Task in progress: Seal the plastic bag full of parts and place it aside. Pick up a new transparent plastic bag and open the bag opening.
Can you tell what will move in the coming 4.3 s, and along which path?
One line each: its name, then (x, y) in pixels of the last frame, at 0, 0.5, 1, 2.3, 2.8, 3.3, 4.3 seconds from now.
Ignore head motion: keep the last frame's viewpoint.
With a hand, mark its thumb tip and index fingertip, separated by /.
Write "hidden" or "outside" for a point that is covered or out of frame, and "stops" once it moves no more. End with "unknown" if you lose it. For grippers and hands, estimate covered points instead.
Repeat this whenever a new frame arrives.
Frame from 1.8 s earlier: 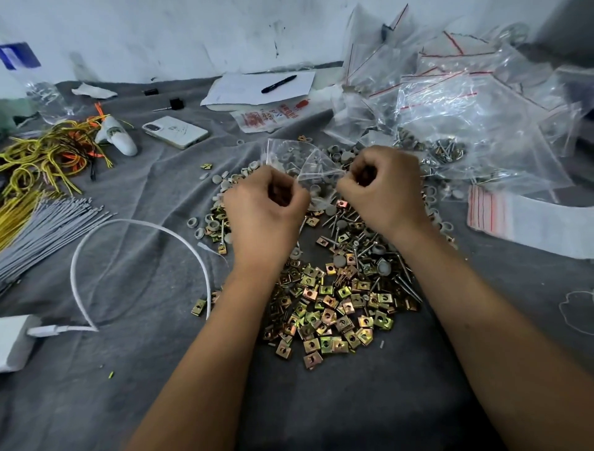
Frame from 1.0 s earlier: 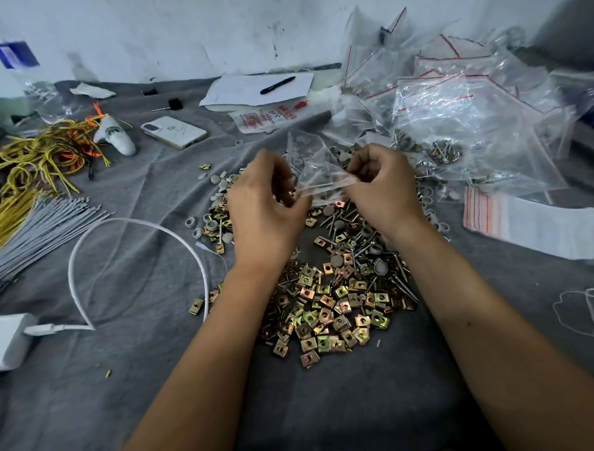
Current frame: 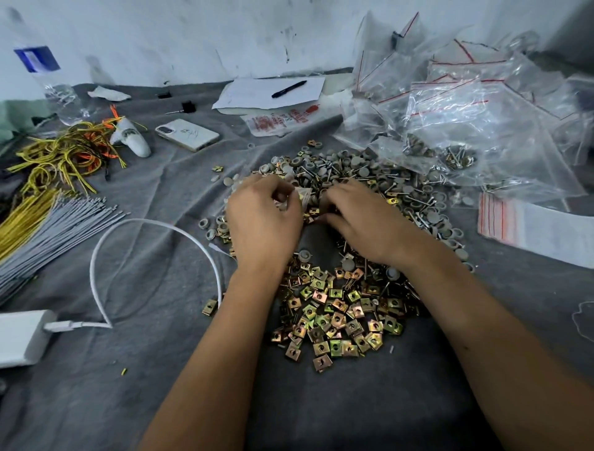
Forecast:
small clear zip bag: (300, 198) (314, 203) (296, 196) (314, 202) (268, 189) (266, 188) (257, 184)
left hand: (290, 191)/(294, 193) (304, 188)/(310, 190) (284, 180)/(288, 178) (304, 189)/(308, 192) (250, 174)/(254, 173) (249, 173)/(252, 174) (241, 177)/(244, 179)
right hand: (319, 216)/(320, 210) (321, 205)/(326, 196) (314, 203)/(309, 182) (315, 199)/(321, 196) (301, 233)/(309, 230) (307, 212)/(305, 206) (283, 249)/(270, 238)

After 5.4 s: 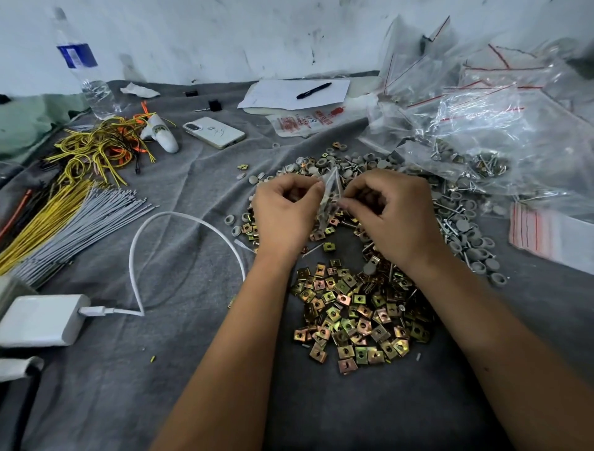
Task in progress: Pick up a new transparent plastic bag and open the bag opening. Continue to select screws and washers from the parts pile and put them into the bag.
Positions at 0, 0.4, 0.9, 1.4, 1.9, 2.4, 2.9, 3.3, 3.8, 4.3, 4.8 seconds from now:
small clear zip bag: (329, 197) (339, 204) (319, 189) (306, 187) (334, 197) (337, 196) (336, 194) (341, 196) (336, 193) (329, 187) (333, 193)
left hand: (319, 184)/(321, 185) (330, 191)/(334, 193) (306, 177)/(309, 176) (289, 173)/(293, 173) (326, 186)/(329, 187) (326, 186)/(329, 187) (324, 186)/(325, 188) (331, 190)/(334, 193) (324, 184)/(327, 186) (314, 178)/(318, 177) (320, 186)/(323, 188)
right hand: (340, 201)/(347, 195) (345, 207)/(349, 198) (344, 201)/(352, 196) (319, 242)/(322, 235) (356, 184)/(350, 179) (357, 185)/(361, 178) (355, 238)/(362, 230) (347, 202)/(351, 194) (360, 197)/(357, 186) (352, 221)/(352, 207) (356, 199)/(359, 197)

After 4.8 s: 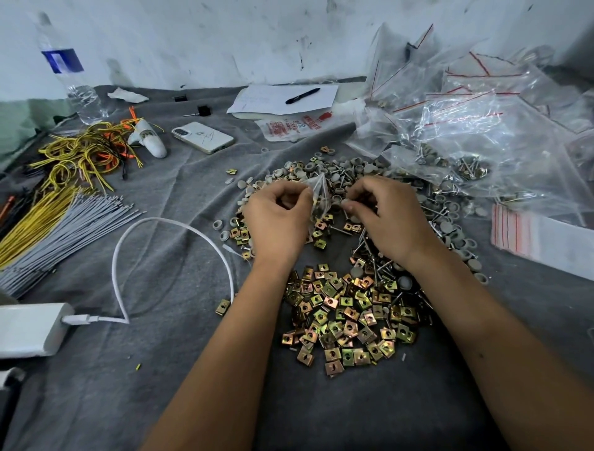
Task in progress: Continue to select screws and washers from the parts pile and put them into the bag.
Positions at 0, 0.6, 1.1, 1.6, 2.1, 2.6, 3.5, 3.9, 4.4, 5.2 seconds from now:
grey plastic cap washer: hidden hidden hidden hidden hidden (349, 229) hidden hidden (329, 203) hidden
right hand: (343, 203)/(346, 200) (333, 203)/(344, 198) (331, 205)/(328, 195) (334, 210)/(334, 200) (363, 191)/(363, 186) (346, 229)/(354, 221) (344, 217)/(348, 211) (341, 225)/(345, 213) (335, 201)/(335, 191) (345, 217)/(342, 205)

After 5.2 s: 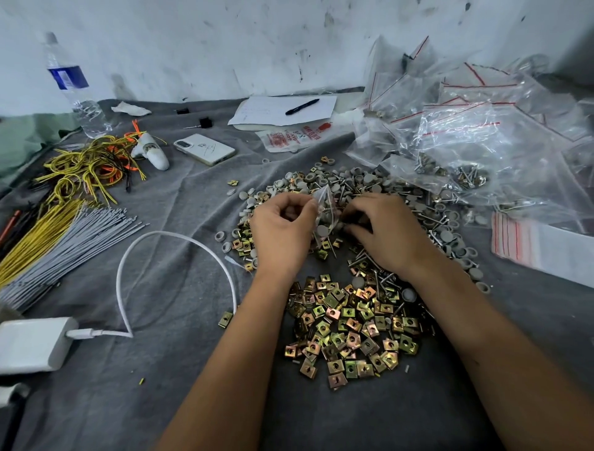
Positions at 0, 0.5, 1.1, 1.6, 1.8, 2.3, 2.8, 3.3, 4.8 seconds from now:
small clear zip bag: (325, 212) (320, 209) (313, 207) (328, 218) (326, 212) (305, 203) (293, 207) (273, 204) (297, 208)
left hand: (312, 201)/(315, 204) (308, 200)/(312, 202) (298, 203)/(304, 204) (318, 205)/(319, 211) (313, 203)/(315, 208) (288, 193)/(296, 205) (277, 192)/(284, 207) (260, 189)/(263, 202) (282, 191)/(285, 200)
right hand: (345, 227)/(343, 215) (343, 225)/(347, 216) (346, 212)/(344, 202) (338, 217)/(337, 208) (348, 200)/(348, 195) (329, 246)/(335, 231) (321, 244)/(323, 232) (313, 254)/(304, 231) (322, 272)/(336, 264)

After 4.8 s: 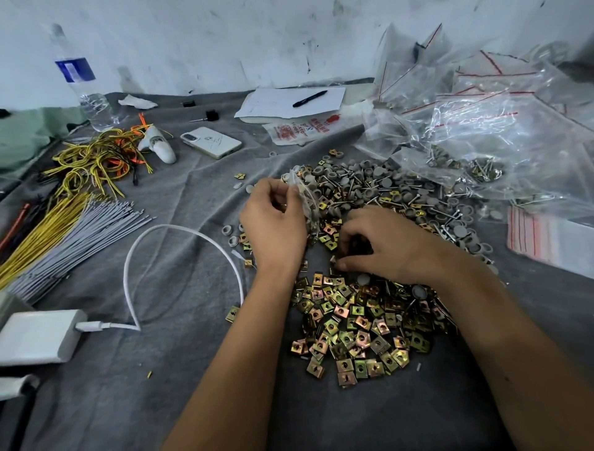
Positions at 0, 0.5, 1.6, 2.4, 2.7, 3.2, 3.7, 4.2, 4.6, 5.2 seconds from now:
small clear zip bag: (305, 202) (312, 199) (324, 207) (302, 195) (308, 197) (318, 206) (325, 210) (288, 198) (303, 203) (324, 209)
left hand: (290, 184)/(293, 193) (302, 191)/(303, 179) (316, 199)/(320, 197) (284, 186)/(287, 183) (289, 188)/(292, 186) (303, 195)/(306, 193) (310, 198)/(313, 195) (270, 186)/(270, 182) (287, 190)/(288, 188) (310, 196)/(314, 193)
right hand: (331, 267)/(345, 259) (345, 219)/(334, 213) (335, 206)/(334, 205) (336, 224)/(330, 213) (331, 230)/(334, 216) (334, 205)/(335, 197) (338, 204)/(334, 190) (316, 242)/(329, 224) (334, 208)/(340, 200) (333, 210)/(333, 198)

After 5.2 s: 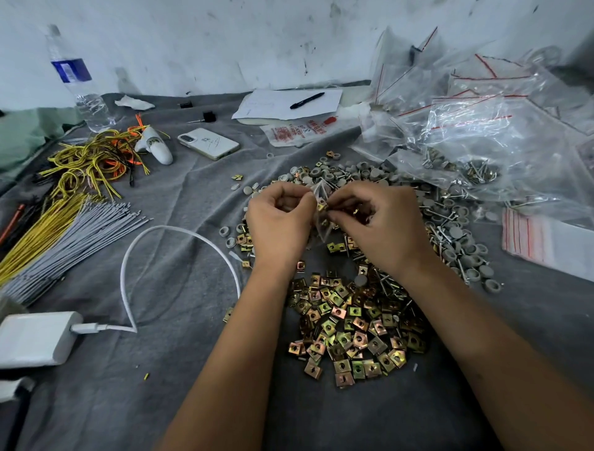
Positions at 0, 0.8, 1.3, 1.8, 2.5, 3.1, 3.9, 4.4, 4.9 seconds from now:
small clear zip bag: (321, 210) (272, 198) (315, 213) (303, 203) (253, 184) (295, 200) (323, 214) (307, 210) (307, 210)
left hand: (308, 197)/(311, 195) (253, 186)/(259, 176) (298, 202)/(318, 198) (292, 181)/(300, 189) (243, 182)/(248, 170) (286, 193)/(285, 186) (312, 196)/(313, 197) (294, 190)/(295, 190) (297, 190)/(297, 189)
right hand: (331, 211)/(330, 199) (314, 231)/(314, 226) (334, 210)/(321, 200) (326, 231)/(326, 220) (300, 247)/(300, 240) (343, 193)/(337, 202) (333, 203)/(326, 201) (352, 216)/(335, 213) (337, 220)/(328, 203)

